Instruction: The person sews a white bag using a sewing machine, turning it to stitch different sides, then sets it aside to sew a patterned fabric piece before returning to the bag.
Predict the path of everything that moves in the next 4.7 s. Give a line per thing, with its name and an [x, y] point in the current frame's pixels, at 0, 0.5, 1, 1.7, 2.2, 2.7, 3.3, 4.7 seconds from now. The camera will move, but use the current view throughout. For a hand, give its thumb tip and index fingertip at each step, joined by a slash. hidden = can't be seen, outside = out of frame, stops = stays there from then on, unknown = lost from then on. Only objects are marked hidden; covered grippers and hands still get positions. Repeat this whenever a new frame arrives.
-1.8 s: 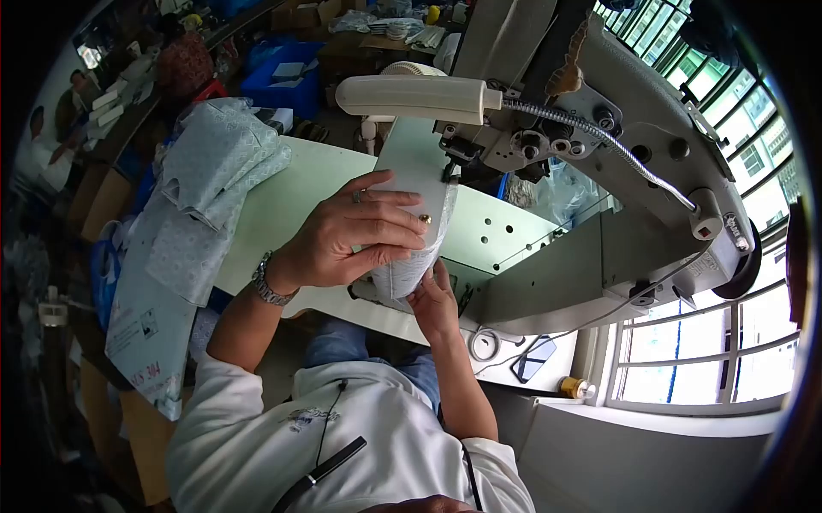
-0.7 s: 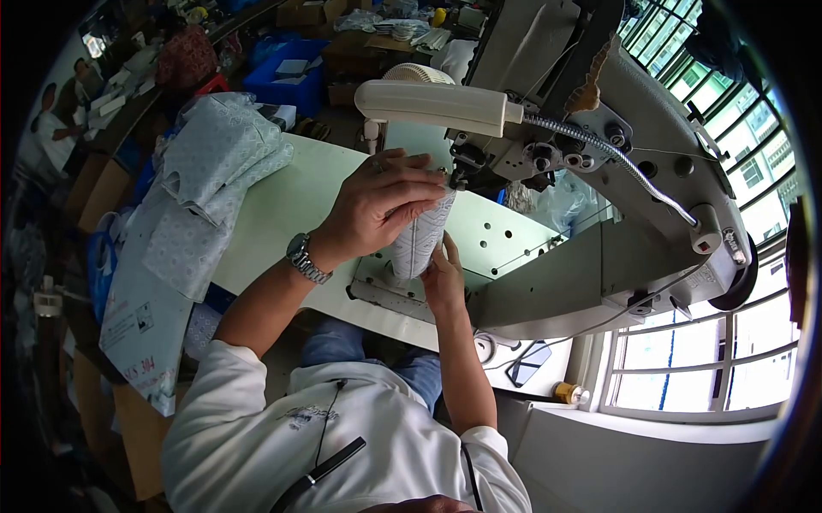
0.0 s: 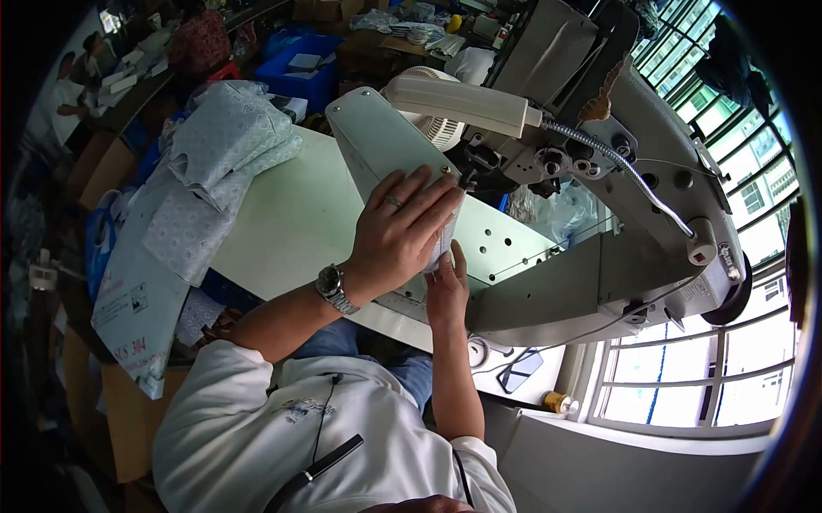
white patterned handbag with studded base: [396, 173] [372, 189] [367, 187] [377, 211] [362, 238] [397, 272] [397, 264] [406, 253]
left hand: [441, 219]/[456, 194] [425, 235]/[445, 209] [429, 222]/[447, 215] [450, 192]/[462, 155] [450, 211]/[445, 163] [450, 229]/[439, 154] [433, 215]/[448, 168] [417, 335]/[437, 268]
right hand: [449, 254]/[448, 239] [458, 235]/[449, 227] [449, 242]/[432, 241] [446, 246]/[428, 252] [441, 266]/[426, 263] [424, 294]/[405, 287] [455, 293]/[448, 278] [423, 310]/[406, 292]

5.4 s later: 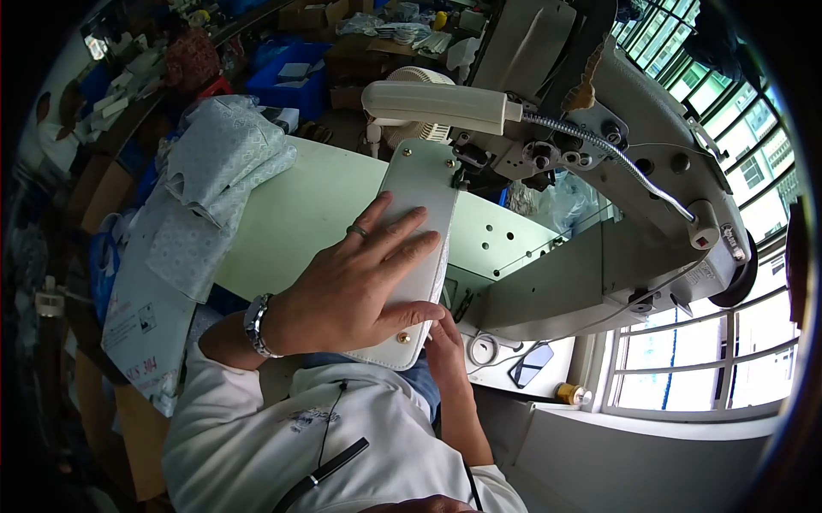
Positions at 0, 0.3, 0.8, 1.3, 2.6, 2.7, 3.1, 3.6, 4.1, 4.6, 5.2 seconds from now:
white patterned handbag with studded base: [406, 250] [407, 235] [407, 218] [409, 221] [408, 220] [408, 217] [407, 213] [412, 219] [362, 256] [286, 312] [300, 305]
black thread snips: [462, 305] [462, 305] [462, 305] [462, 305] [462, 305] [462, 305] [462, 305] [462, 305] [462, 305] [465, 292] [398, 299]
left hand: [431, 315]/[429, 241] [434, 288]/[434, 215] [447, 250]/[439, 185] [448, 243]/[442, 179] [447, 245]/[441, 179] [449, 241]/[440, 177] [445, 170]/[438, 126] [446, 135]/[448, 104] [302, 284]/[310, 220] [204, 285]/[216, 244] [214, 276]/[226, 244]
right hand: [434, 317]/[423, 299] [437, 302]/[427, 289] [452, 285]/[461, 269] [757, 224]/[759, 227] [756, 272]/[759, 256] [758, 263]/[760, 247] [757, 254]/[759, 240] [756, 265]/[759, 254] [755, 266]/[758, 254] [461, 290]/[468, 288] [385, 301]/[385, 277]

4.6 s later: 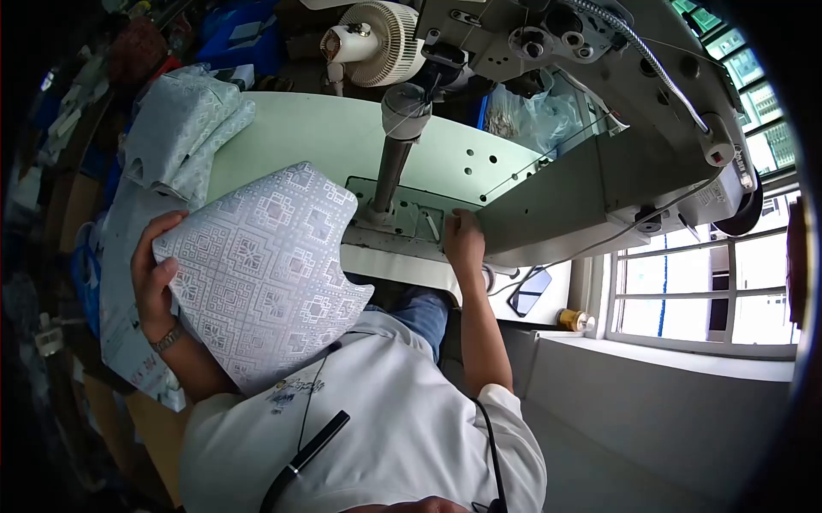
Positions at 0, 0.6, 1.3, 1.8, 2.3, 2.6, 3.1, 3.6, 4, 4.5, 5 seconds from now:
white patterned handbag with studded base: [263, 272] [288, 259] [265, 272] [134, 289] [159, 235] stops
white patterned handbag with studded base: [177, 122] [177, 122] [177, 122] [177, 122] [177, 122] [177, 124] [213, 143] [341, 208] [328, 186] [320, 180] [294, 248]
black thread snips: [453, 221] [367, 236] [318, 195] [382, 250] [441, 234] [446, 241] hidden hidden hidden hidden [452, 237]
left hand: [168, 264]/[176, 217] [179, 252]/[186, 215] [155, 286]/[159, 250] [108, 387]/[107, 373] [114, 297]/[119, 292] [179, 167]/[176, 187] [150, 96]/[140, 101] [272, 206]/[256, 176] [270, 212]/[279, 192] [196, 199]/[178, 190] [212, 229]/[203, 213]
right hand: [449, 219]/[455, 216] [365, 239]/[361, 212] [340, 186]/[332, 171] [377, 248]/[380, 238] [435, 244]/[445, 224] [451, 257]/[462, 243] [389, 228]/[389, 208] [352, 220]/[376, 183] [337, 216]/[367, 178] [352, 208]/[371, 179] [333, 243]/[341, 224]

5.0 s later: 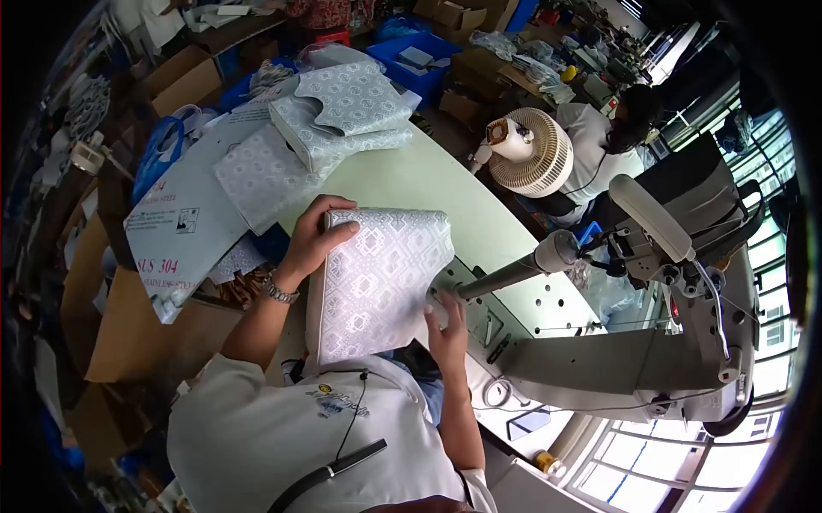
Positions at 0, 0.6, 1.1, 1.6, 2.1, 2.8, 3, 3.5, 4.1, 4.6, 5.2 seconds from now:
white patterned handbag with studded base: [379, 280] [420, 213] [496, 262] [489, 255] [516, 251] [508, 249] [509, 245] [511, 242] [515, 240] [519, 237] [479, 200]
left hand: [354, 226]/[352, 207] [408, 115]/[418, 74] [585, 216]/[591, 185] [546, 227]/[562, 204] [521, 340]/[554, 315] [515, 323]/[545, 318] [512, 317]/[541, 317] [531, 286]/[560, 290] [559, 265]/[577, 261] [561, 266]/[575, 258] [552, 290]/[577, 268]
right hand: [432, 304]/[444, 293] [538, 262]/[531, 268] [546, 296]/[537, 286] [546, 300]/[543, 293] [579, 289]/[580, 258] [526, 301]/[524, 290] [492, 307]/[479, 295] [508, 299]/[499, 287] [514, 290]/[505, 280] [523, 293]/[512, 279] [539, 288]/[535, 270]

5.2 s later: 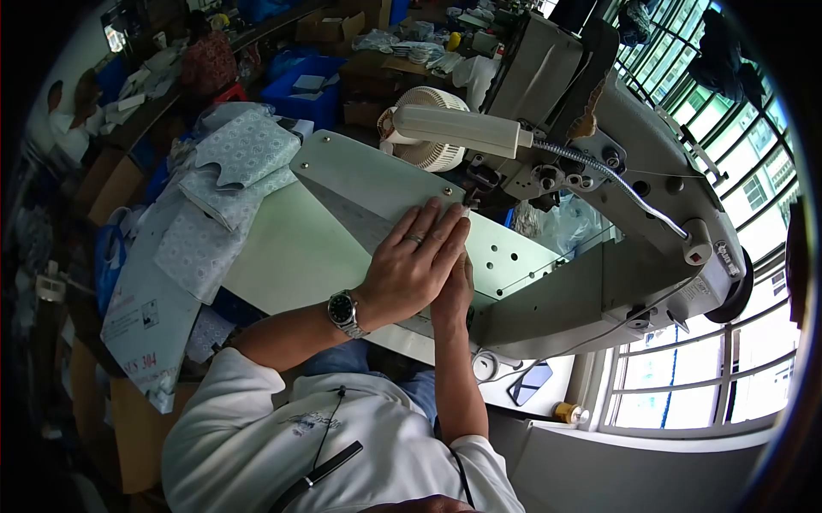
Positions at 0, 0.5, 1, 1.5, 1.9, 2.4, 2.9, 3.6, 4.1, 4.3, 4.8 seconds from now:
white patterned handbag with studded base: [379, 195] [373, 208] [376, 195] [388, 230] [373, 259] [405, 286] [409, 269] [422, 238] [425, 226] [426, 218] [430, 213]
left hand: [450, 250]/[461, 218] [421, 246]/[445, 241] [430, 217]/[450, 219] [448, 213]/[461, 171] [459, 231]/[444, 187] [437, 310]/[458, 242] [448, 291]/[462, 234] [420, 332]/[456, 283] [425, 291]/[453, 262] [423, 273]/[452, 250] [425, 230]/[448, 225]
right hand: [462, 252]/[455, 237] [455, 270]/[444, 262] [452, 262]/[442, 258] [455, 270]/[441, 267] [451, 287]/[440, 284] [428, 326]/[411, 323] [427, 324]/[415, 318] [436, 291]/[423, 287] [439, 274]/[432, 256] [442, 263]/[434, 247] [449, 240]/[436, 238]

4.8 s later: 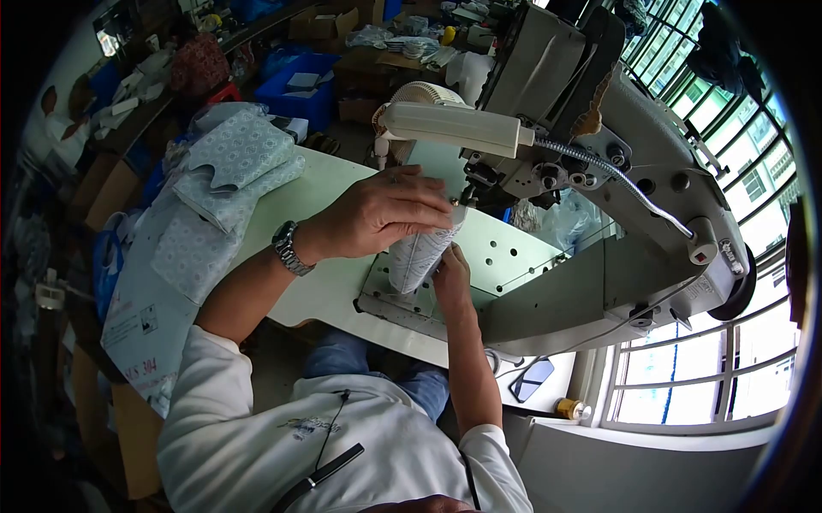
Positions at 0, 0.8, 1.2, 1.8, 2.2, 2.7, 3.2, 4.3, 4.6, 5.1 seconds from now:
white patterned handbag with studded base: [426, 212] [423, 204] [375, 191] [373, 204] [378, 217] [370, 234] [397, 282] [404, 279] [405, 281] [412, 262]
left hand: [421, 230]/[445, 225] [434, 226]/[456, 210] [446, 258]/[466, 220] [428, 235]/[446, 231] [446, 206]/[456, 195] [444, 218]/[434, 172] [464, 227]/[442, 179] [414, 325]/[444, 266] [425, 342]/[441, 272] [435, 303]/[441, 244]
right hand: [447, 238]/[433, 236] [450, 270]/[436, 265] [454, 257]/[448, 243] [459, 253]/[449, 248] [453, 258]/[442, 253] [454, 271]/[444, 267] [430, 301]/[408, 296] [437, 315]/[418, 312] [445, 319]/[426, 311] [447, 305]/[427, 296]

